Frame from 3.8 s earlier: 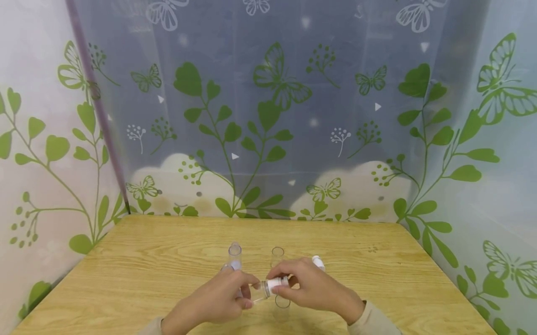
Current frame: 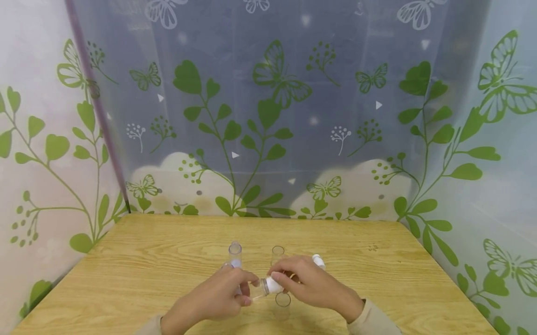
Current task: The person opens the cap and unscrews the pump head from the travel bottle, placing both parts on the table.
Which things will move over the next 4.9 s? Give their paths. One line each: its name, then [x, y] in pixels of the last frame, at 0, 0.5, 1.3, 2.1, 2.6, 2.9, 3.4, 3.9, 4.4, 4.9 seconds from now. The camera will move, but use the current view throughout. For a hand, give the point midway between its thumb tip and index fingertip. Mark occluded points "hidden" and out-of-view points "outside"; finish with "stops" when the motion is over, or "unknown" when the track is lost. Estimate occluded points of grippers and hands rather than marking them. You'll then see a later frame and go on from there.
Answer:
white pump head: [275, 284] [275, 284] [281, 278] [301, 272] [304, 273] [310, 277] [320, 296] [333, 315] [335, 316] [336, 319]
right hand: [270, 271] [269, 276] [274, 276] [292, 272] [295, 272] [301, 275] [312, 291] [321, 307] [323, 310] [322, 311]

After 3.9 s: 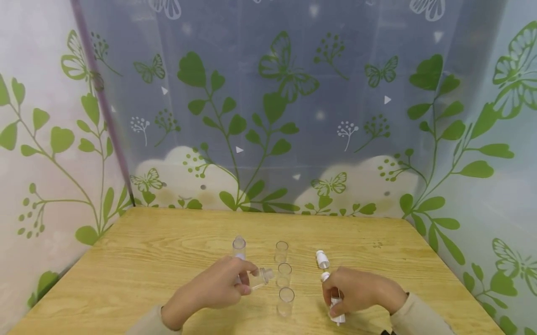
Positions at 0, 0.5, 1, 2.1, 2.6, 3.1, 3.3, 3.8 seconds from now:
clear travel bottle: [258, 279] [257, 279] [257, 278] [255, 277] [253, 281] [249, 286] [241, 293] [231, 302]
left hand: [256, 279] [255, 278] [256, 277] [254, 278] [251, 282] [249, 287] [244, 290] [233, 297]
right hand: [325, 303] [327, 307] [326, 308] [323, 306] [325, 297] [326, 291] [330, 291] [335, 292]

